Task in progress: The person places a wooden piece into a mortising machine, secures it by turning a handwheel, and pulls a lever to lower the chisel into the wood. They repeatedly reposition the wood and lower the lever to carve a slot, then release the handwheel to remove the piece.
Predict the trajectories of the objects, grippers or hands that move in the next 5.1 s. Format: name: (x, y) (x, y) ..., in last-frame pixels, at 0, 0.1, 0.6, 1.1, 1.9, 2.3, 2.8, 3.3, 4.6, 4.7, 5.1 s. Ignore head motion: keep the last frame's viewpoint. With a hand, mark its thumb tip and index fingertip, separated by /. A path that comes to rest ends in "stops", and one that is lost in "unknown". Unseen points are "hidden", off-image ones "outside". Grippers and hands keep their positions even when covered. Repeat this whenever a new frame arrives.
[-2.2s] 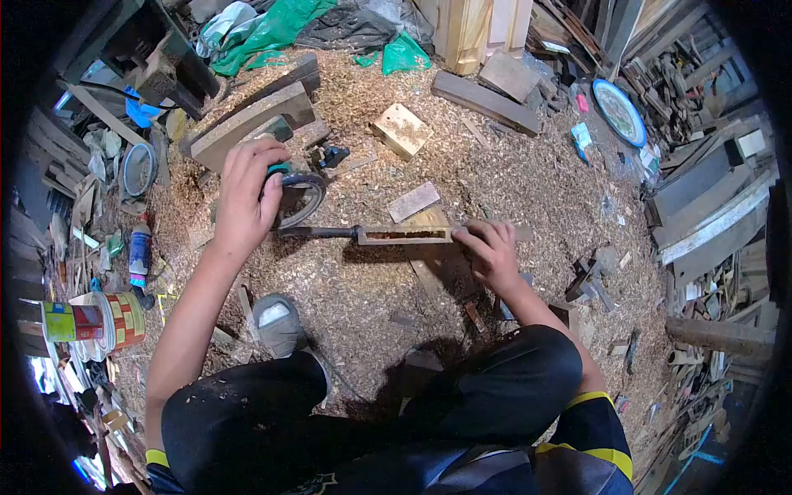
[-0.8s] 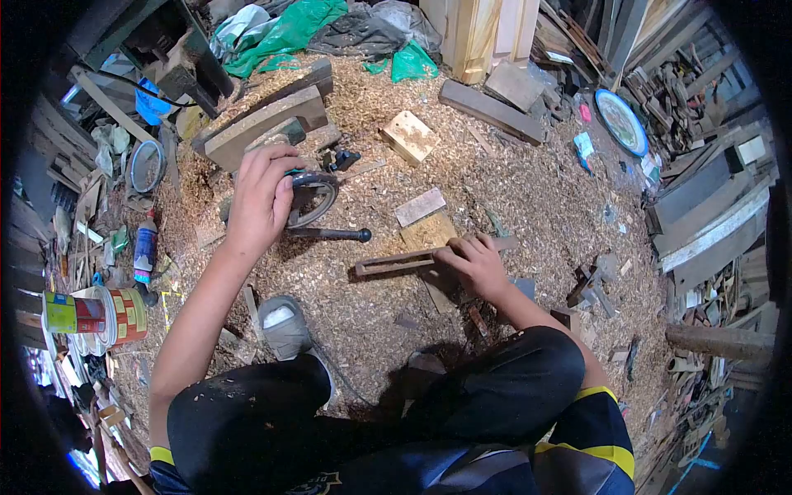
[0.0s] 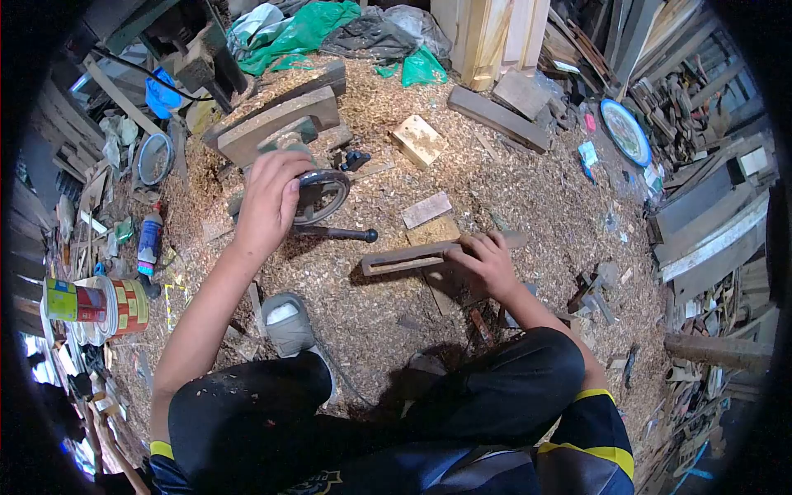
slotted brown wooden piece: (443, 252) (445, 245) (436, 199) (406, 172) (357, 114) (335, 78) (334, 67) (313, 60) (326, 47) (333, 52) (341, 60)
left hand: (298, 180)/(306, 168) (292, 186)/(301, 173) (273, 207)/(276, 190) (292, 255)/(276, 184) (225, 180)/(218, 159) (223, 169)/(212, 141) (225, 158)/(216, 140) (221, 160)/(217, 145) (215, 148)/(217, 128) (218, 147)/(222, 125) (205, 123)/(202, 109)
right hand: (465, 264)/(449, 251) (469, 260)/(453, 245) (474, 211)/(454, 199) (455, 184)/(424, 168) (423, 106)/(388, 93) (382, 74)/(354, 63) (378, 67)/(354, 52) (350, 51)/(327, 41) (368, 50)/(351, 33) (374, 58)/(359, 42) (385, 65)/(369, 47)

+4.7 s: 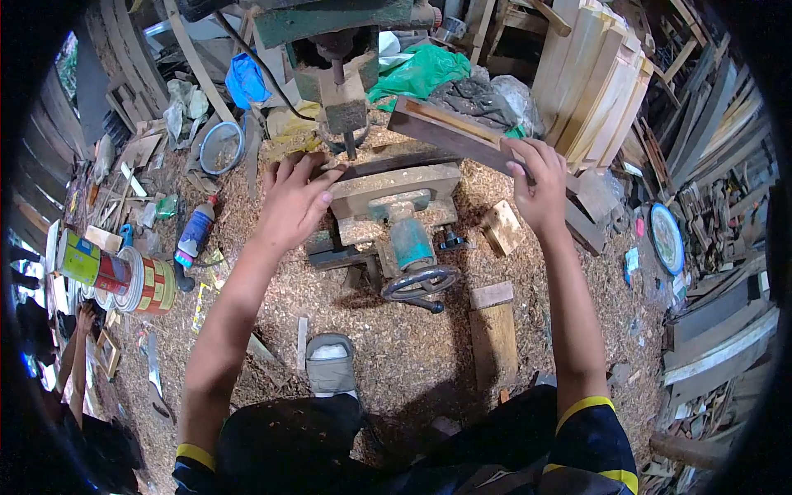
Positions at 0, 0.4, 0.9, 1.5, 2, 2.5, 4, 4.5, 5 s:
slotted brown wooden piece: (480, 140) (483, 149) (467, 149) (444, 152) (429, 155) (420, 154) (395, 159) (379, 162) (385, 168)
left hand: (332, 194)/(337, 168) (316, 155)/(310, 133) (341, 206)/(334, 178) (333, 200)/(324, 177) (341, 193)/(342, 176) (336, 202)/(339, 171) (314, 195)/(299, 175) (315, 202)/(300, 181) (309, 203)/(310, 187)
right hand: (517, 164)/(510, 142) (521, 172)/(515, 150) (506, 157)/(494, 137) (477, 155)/(459, 140) (478, 176)/(438, 159) (476, 197)/(457, 158) (422, 178)/(412, 158) (414, 179)/(406, 159) (415, 189)/(406, 166)

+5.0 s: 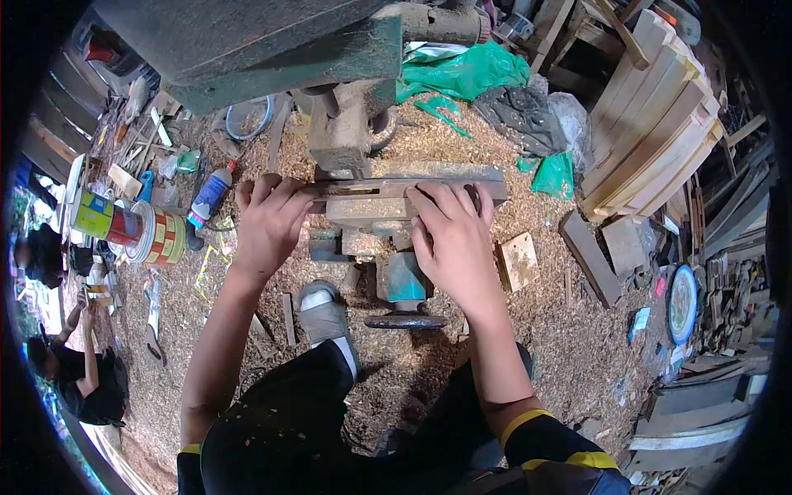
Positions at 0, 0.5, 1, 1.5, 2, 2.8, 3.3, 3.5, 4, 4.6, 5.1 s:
slotted brown wooden piece: (394, 191) (380, 183) stops
left hand: (308, 210)/(312, 194) (310, 203)/(311, 189) (309, 202)/(312, 190) (306, 199)/(309, 188) (324, 220)/(328, 189) (299, 211)/(322, 187) (306, 208)/(325, 188) (304, 209)/(322, 187) (298, 211)/(321, 186) (300, 208)/(321, 185) (307, 208)/(326, 187)
right hand: (421, 223)/(417, 195) (408, 221)/(402, 190) (408, 222)/(400, 192) (412, 223)/(394, 189) (422, 216)/(415, 190) (419, 214)/(415, 186) (423, 215)/(419, 187) (424, 215)/(422, 187) (426, 212)/(424, 188) (425, 209)/(426, 186) (429, 212)/(431, 187)

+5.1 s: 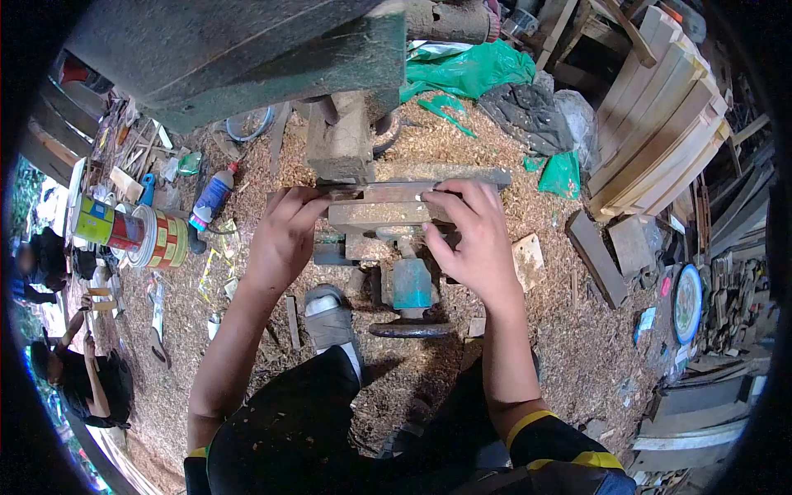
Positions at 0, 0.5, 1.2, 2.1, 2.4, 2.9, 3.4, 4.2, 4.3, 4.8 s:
left hand: (309, 221)/(328, 200) (380, 341)/(376, 306) (377, 345)/(373, 322) (375, 342)/(376, 320) (376, 341)/(377, 320) (376, 340)/(374, 320) (375, 341)/(371, 322) (387, 342)/(380, 322) (384, 338)/(375, 321) (373, 343)/(369, 320)
right hand: (435, 225)/(437, 199) (451, 265)/(456, 246) (438, 351)/(434, 325) (443, 348)/(442, 330) (441, 353)/(436, 330) (433, 348)/(430, 327) (446, 343)/(451, 324) (443, 348)/(444, 328) (438, 346)/(439, 326) (444, 343)/(447, 325)

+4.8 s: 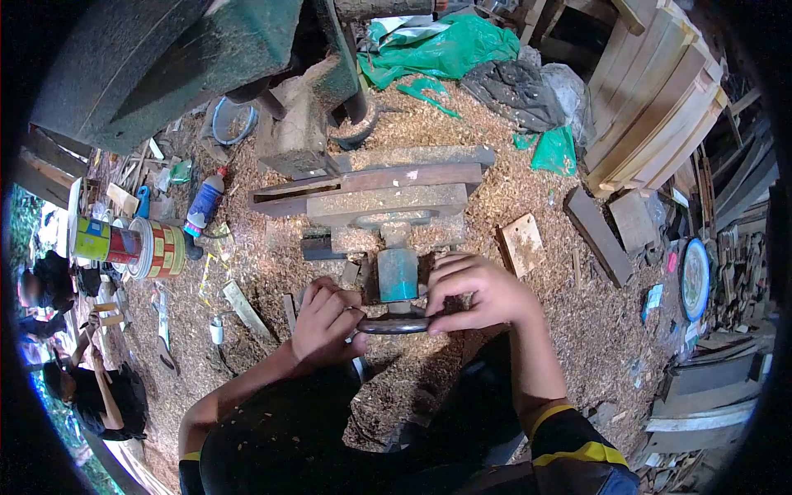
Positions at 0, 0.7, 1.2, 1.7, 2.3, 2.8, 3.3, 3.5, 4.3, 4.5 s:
right hand: (431, 335)/(433, 315) (433, 338)/(434, 318) (421, 346)/(419, 323) (435, 340)/(433, 319) (434, 338)/(433, 318) (441, 338)/(438, 317) (436, 336)/(438, 318) (434, 337)/(432, 319) (440, 332)/(436, 319) (442, 330)/(439, 317)

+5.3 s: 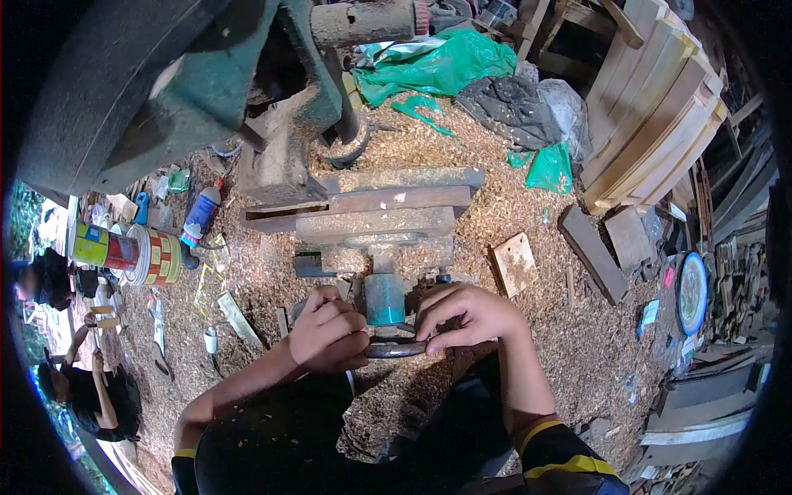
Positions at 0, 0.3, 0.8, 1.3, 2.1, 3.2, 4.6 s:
left hand: (363, 361)/(360, 338) (361, 356)/(353, 336) (378, 360)/(362, 344) (382, 370)/(365, 343) (366, 359)/(359, 334) (374, 369)/(359, 344) (387, 370)/(371, 343)
right hand: (428, 352)/(422, 340) (420, 357)/(416, 343) (429, 353)/(417, 339) (426, 354)/(416, 342) (375, 360)/(387, 354) (417, 357)/(407, 335) (410, 353)/(412, 351)

